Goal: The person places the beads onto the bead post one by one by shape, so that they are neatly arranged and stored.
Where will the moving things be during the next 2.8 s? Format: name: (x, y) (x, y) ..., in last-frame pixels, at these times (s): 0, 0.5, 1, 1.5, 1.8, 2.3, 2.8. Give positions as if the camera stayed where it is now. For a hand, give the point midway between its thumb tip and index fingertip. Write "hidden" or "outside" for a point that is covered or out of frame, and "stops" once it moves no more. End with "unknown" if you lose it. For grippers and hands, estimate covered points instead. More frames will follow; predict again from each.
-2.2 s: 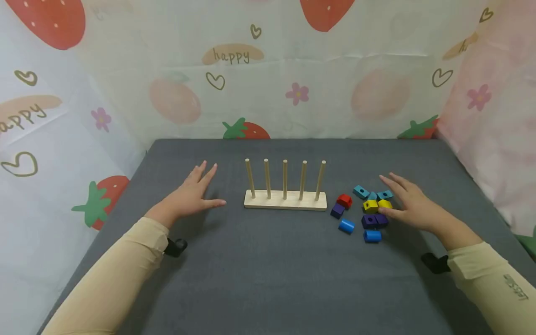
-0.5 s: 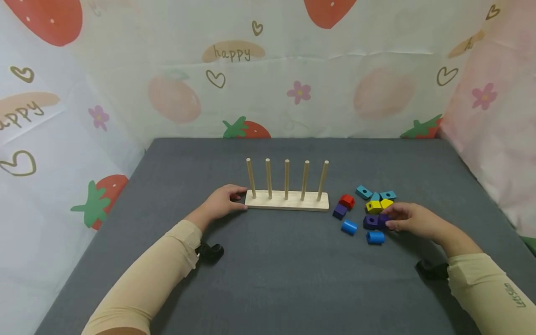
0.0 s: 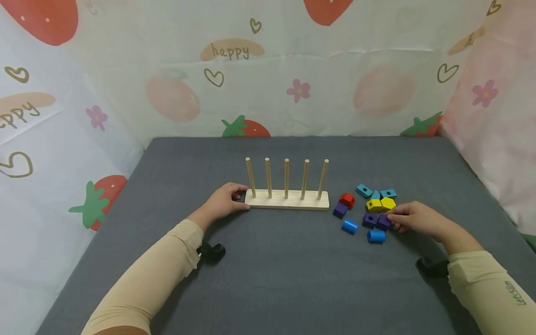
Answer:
purple square bead: (384, 222) (383, 221) (384, 217) (376, 200) (363, 174) (324, 152) (283, 151)
right hand: (374, 215) (368, 218) (371, 215) (362, 197) (351, 176) (317, 155) (280, 153)

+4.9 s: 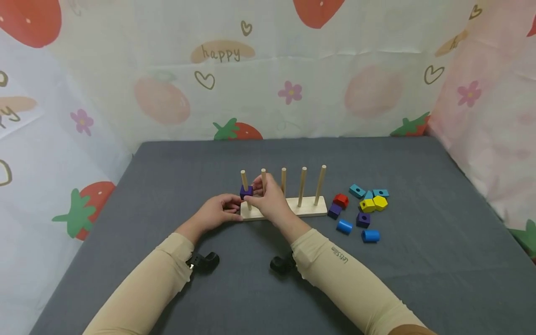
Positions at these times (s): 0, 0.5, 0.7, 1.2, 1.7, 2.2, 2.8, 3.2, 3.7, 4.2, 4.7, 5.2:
purple square bead: (246, 193) (248, 202) (248, 203) (248, 207) stops
right hand: (248, 188) (249, 199) (249, 200) (250, 200) (250, 191) (248, 177) (267, 164) (306, 167) (345, 182) (353, 203) (351, 215) (353, 218)

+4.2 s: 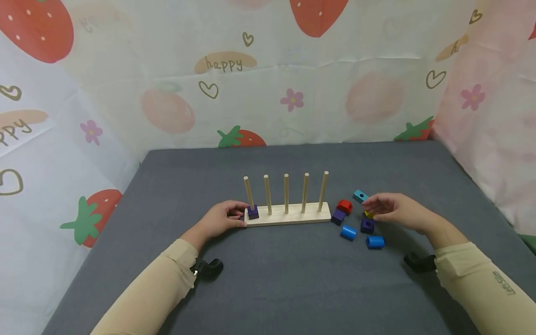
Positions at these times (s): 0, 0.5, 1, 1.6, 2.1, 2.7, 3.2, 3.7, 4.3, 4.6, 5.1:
purple square bead: (368, 226) (368, 228) (368, 228) (367, 220) (363, 199) (334, 168) (285, 163) (251, 168) (246, 175) (247, 181) (248, 187)
right hand: (357, 208) (355, 220) (358, 223) (358, 215) (353, 198) (327, 169) (281, 164) (249, 169) (244, 175) (245, 181) (249, 180)

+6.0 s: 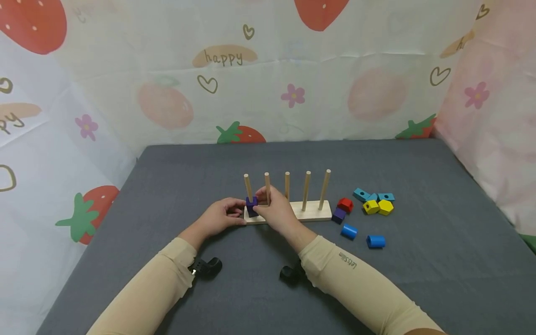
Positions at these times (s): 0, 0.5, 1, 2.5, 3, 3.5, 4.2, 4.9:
right hand: (253, 199) (252, 196) (250, 181) (316, 154) (333, 182) (338, 200) (333, 214) (335, 214)

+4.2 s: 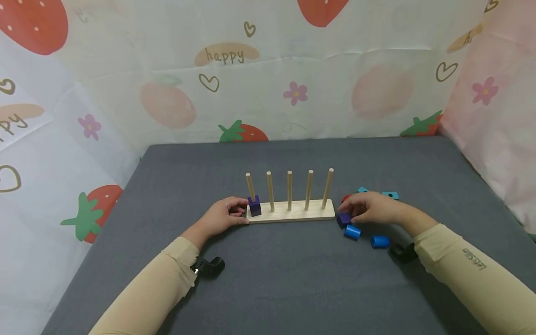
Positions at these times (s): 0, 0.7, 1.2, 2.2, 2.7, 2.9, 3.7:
purple square bead: (344, 220) (346, 220) (346, 219) (349, 200) (349, 166) (341, 156) hidden
right hand: (336, 213) (338, 213) (338, 216) (342, 199) (344, 167) (336, 159) unknown

